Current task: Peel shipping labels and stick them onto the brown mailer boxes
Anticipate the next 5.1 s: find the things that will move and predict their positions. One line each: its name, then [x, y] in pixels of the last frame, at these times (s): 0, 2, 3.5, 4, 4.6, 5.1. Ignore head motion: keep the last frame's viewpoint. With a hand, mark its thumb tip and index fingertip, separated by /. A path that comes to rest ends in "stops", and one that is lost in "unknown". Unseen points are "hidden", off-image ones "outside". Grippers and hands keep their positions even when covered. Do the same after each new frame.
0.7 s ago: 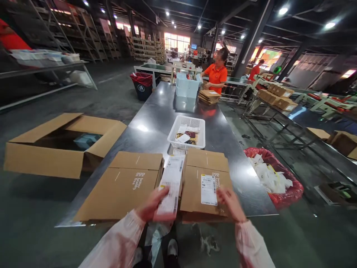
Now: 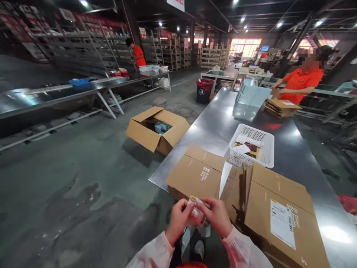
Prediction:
strip of shipping labels: [196, 211] [185, 171] hidden hidden [194, 191] [183, 198]
flat brown mailer box: [196, 175] [212, 175] [277, 213] [277, 213] hidden hidden
flat brown mailer box: hidden hidden [197, 173] [200, 178] [279, 217] [279, 217]
left hand: [196, 202]/[191, 211] [186, 163]/[189, 167] unknown
right hand: [197, 202]/[196, 203] [231, 194]/[236, 189] [189, 176]/[196, 163] [204, 188]/[215, 191] [235, 210]/[240, 201] [183, 187]/[185, 187]

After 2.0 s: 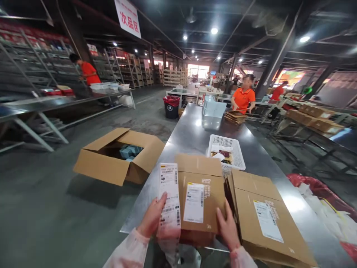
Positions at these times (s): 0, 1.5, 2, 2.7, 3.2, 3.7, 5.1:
strip of shipping labels: [169, 201] hidden hidden [186, 224] [175, 239] [162, 251] hidden
flat brown mailer box: [198, 194] [258, 210] [258, 210] hidden hidden hidden hidden
flat brown mailer box: hidden [182, 196] [186, 200] [261, 214] [261, 214] [261, 214] hidden
white shipping label: hidden hidden hidden hidden hidden [179, 203] [263, 223]
right hand: [221, 208]/[223, 200] [174, 203]/[178, 185] [193, 212]/[203, 209] [231, 228]/[230, 214] [172, 225]/[174, 223] [179, 188]/[183, 182] [210, 241]/[213, 215]

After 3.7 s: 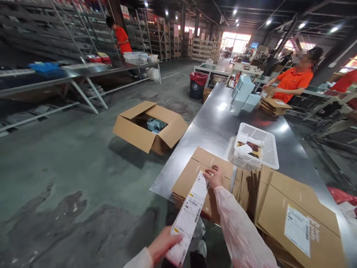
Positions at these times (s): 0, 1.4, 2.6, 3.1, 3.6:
strip of shipping labels: [186, 222] hidden [191, 208] [176, 214] [188, 175]
flat brown mailer box: hidden [205, 178] [205, 178] [205, 178] [212, 184]
white shipping label: [201, 185] [300, 237] stops
white shipping label: hidden hidden [207, 185] [202, 180] [202, 186]
right hand: [204, 172]/[208, 167] [245, 238]/[244, 211] [199, 183]/[200, 185] [183, 203]/[185, 185] [224, 203]/[227, 198]

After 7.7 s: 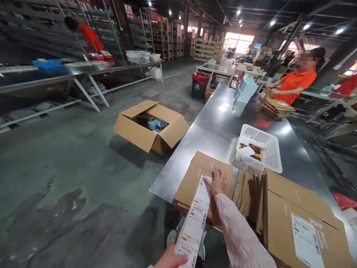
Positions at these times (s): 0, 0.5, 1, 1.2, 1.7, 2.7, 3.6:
strip of shipping labels: [191, 234] [184, 187] [193, 191] [197, 192] [204, 230] [177, 226] [190, 201]
flat brown mailer box: [204, 185] [209, 187] [267, 197] [308, 239] [312, 242] [312, 242] hidden
flat brown mailer box: hidden hidden [208, 188] [208, 188] [208, 188] [208, 188] [309, 238]
white shipping label: [203, 189] [204, 189] [268, 204] [316, 249] [316, 252] [316, 252] hidden
left hand: [189, 256]/[192, 251] [186, 184]/[185, 187] unknown
right hand: [203, 176]/[208, 171] [219, 208]/[221, 201] [327, 254]/[328, 239] outside [200, 229]/[198, 218] [215, 204]/[221, 195] [320, 249]/[326, 246]

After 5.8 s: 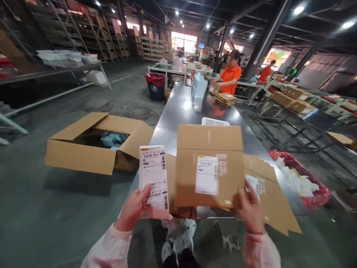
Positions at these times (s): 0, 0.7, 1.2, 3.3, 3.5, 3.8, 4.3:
strip of shipping labels: [154, 181] [176, 218] [161, 209] [144, 191] [134, 203] [131, 219] [139, 204]
flat brown mailer box: [209, 167] [247, 187] stops
flat brown mailer box: [170, 186] [170, 186] [170, 186] [170, 186] [170, 186] [176, 179] [271, 171]
left hand: [152, 187]/[155, 188] [172, 214]/[172, 215] [163, 206]/[164, 203] [146, 189]/[147, 192] [137, 198]/[139, 204] [129, 217]/[136, 223] [130, 217]/[140, 212]
right hand: [243, 190]/[247, 181] [174, 212]/[172, 207] [165, 187]/[167, 189] [176, 219]/[176, 190] [176, 216]/[176, 190] [178, 204]/[176, 196] [279, 205]/[270, 189]

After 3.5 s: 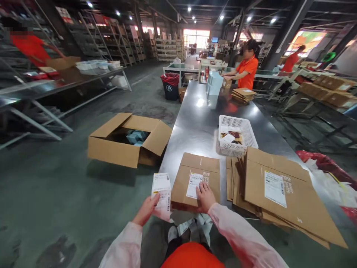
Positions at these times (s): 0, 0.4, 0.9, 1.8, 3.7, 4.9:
strip of shipping labels: [161, 196] [161, 209] [168, 197] [192, 209] [194, 204] [168, 198]
flat brown mailer box: [196, 181] [197, 177] [310, 174] [275, 184] hidden hidden
left hand: [164, 192]/[166, 197] [161, 207]/[164, 213] [163, 208]/[168, 204] [191, 200]/[186, 210] [193, 201]/[193, 198] [167, 195]/[172, 202]
right hand: [198, 212]/[196, 187] [200, 201]/[197, 193] [320, 213]/[308, 194] [190, 198]/[191, 199] [192, 203]/[189, 199] [186, 214]/[182, 201]

